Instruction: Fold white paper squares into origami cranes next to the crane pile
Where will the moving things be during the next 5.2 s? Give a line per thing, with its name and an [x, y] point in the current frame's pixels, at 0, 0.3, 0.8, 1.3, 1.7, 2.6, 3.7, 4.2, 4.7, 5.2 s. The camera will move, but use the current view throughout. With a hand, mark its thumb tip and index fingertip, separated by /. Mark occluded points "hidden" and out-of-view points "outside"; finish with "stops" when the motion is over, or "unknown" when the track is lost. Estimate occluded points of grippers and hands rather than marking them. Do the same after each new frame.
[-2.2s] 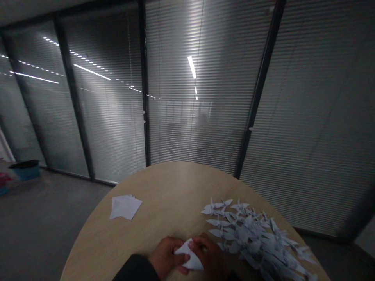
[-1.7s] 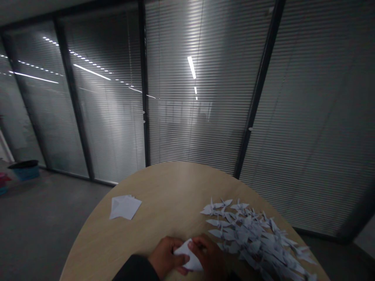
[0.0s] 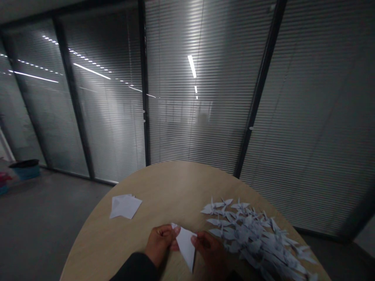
folded white paper square: [186, 244] [183, 246] [181, 248] [178, 248] [184, 240] [186, 237] [188, 233] stops
left hand: [182, 228]/[181, 238] [177, 222]/[175, 240] [175, 222]/[176, 236] [170, 219]/[170, 238] [184, 228]/[180, 244] [186, 233]/[189, 253] [191, 245]/[193, 259] [191, 246]/[192, 260] [193, 247]/[193, 263] [194, 251]/[193, 269]
right hand: [193, 236]/[193, 244] [190, 239]/[190, 244] [188, 242]/[188, 246] [186, 245]/[185, 250] [192, 238]/[192, 243] [194, 236]/[193, 241] [196, 233]/[196, 235] [197, 232]/[197, 235] unknown

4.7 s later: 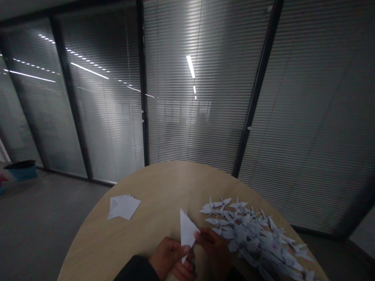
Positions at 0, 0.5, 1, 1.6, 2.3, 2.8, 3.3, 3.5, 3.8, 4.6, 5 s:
folded white paper square: [187, 232] [188, 230] [187, 235] [184, 239] [186, 236] [185, 238] [184, 239] stops
left hand: [191, 246]/[191, 262] [193, 250]/[192, 268] [187, 237]/[184, 241] [184, 233]/[178, 243] [186, 235]/[185, 236] [184, 232]/[183, 240] [180, 226]/[180, 231] [181, 227]/[178, 232] [180, 227]/[177, 234] [171, 219]/[170, 227] [173, 219]/[173, 226]

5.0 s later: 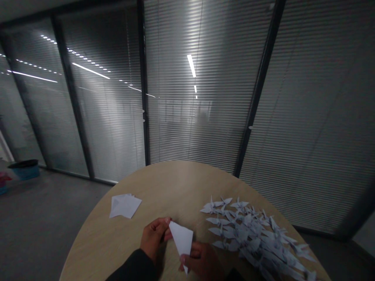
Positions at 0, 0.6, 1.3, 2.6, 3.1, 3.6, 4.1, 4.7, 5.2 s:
left hand: [173, 218]/[174, 225] [181, 226]/[180, 233] [183, 230]/[180, 238] [181, 229]/[183, 221] [182, 229]/[186, 222] [181, 229]/[182, 229] [181, 227]/[185, 234] [179, 226]/[179, 233] [178, 225]/[178, 231]
right hand: [181, 257]/[178, 258] [185, 240]/[183, 248] [189, 235]/[188, 243] [188, 243]/[185, 240] [188, 242]/[186, 242] [192, 232]/[190, 239] [196, 230]/[194, 236] [189, 243]/[182, 239] [192, 246]/[182, 249]

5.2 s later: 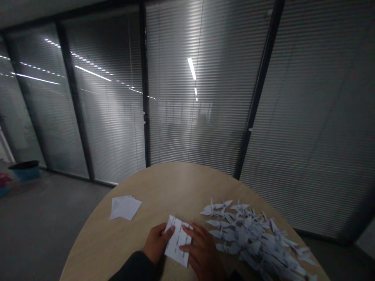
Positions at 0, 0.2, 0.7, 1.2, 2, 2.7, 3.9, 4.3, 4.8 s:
folded white paper square: [178, 241] [178, 241] [179, 239] [181, 238] [184, 245] [186, 242] [188, 251] stops
left hand: [178, 226]/[178, 233] [178, 227]/[178, 233] [179, 228]/[179, 235] [179, 226]/[182, 241] [181, 227]/[193, 247] [193, 249]/[194, 253] [190, 254]/[194, 264] [191, 254]/[195, 265] [193, 254]/[195, 262]
right hand: [191, 248]/[182, 251] [190, 251]/[182, 252] [188, 249]/[184, 252] [187, 245]/[187, 246] [191, 239]/[191, 242] [193, 239]/[193, 241] [192, 243]/[191, 244] stops

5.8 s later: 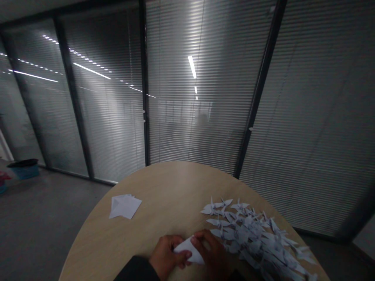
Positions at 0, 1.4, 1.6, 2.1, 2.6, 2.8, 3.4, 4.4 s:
folded white paper square: [189, 249] [185, 235] [184, 235] [187, 230] [187, 230] [189, 228] [191, 225] [182, 239]
left hand: [195, 253]/[188, 256] [184, 231]/[181, 239] [183, 231]/[177, 239] [186, 233]/[185, 244] [184, 231]/[184, 247] [186, 233]/[187, 246] [185, 232]/[182, 246] [183, 230]/[181, 244]
right hand: [194, 236]/[194, 241] [194, 236]/[193, 242] [193, 237]/[193, 243] [196, 233]/[196, 238] [196, 233]/[196, 241] [198, 231]/[197, 238] [199, 230]/[198, 236] unknown

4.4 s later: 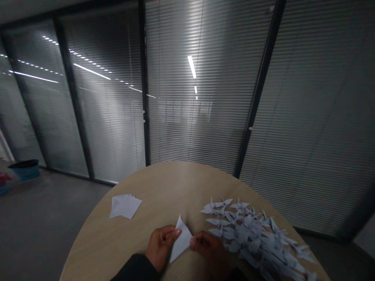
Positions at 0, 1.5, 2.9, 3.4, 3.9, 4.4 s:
folded white paper square: [182, 239] [178, 246] [178, 243] [184, 232] [183, 235] [183, 238]
left hand: [183, 230]/[180, 244] [178, 225]/[180, 225] [174, 219]/[175, 216] [183, 230]/[186, 225] [186, 233]/[187, 224] [186, 235]/[188, 225]

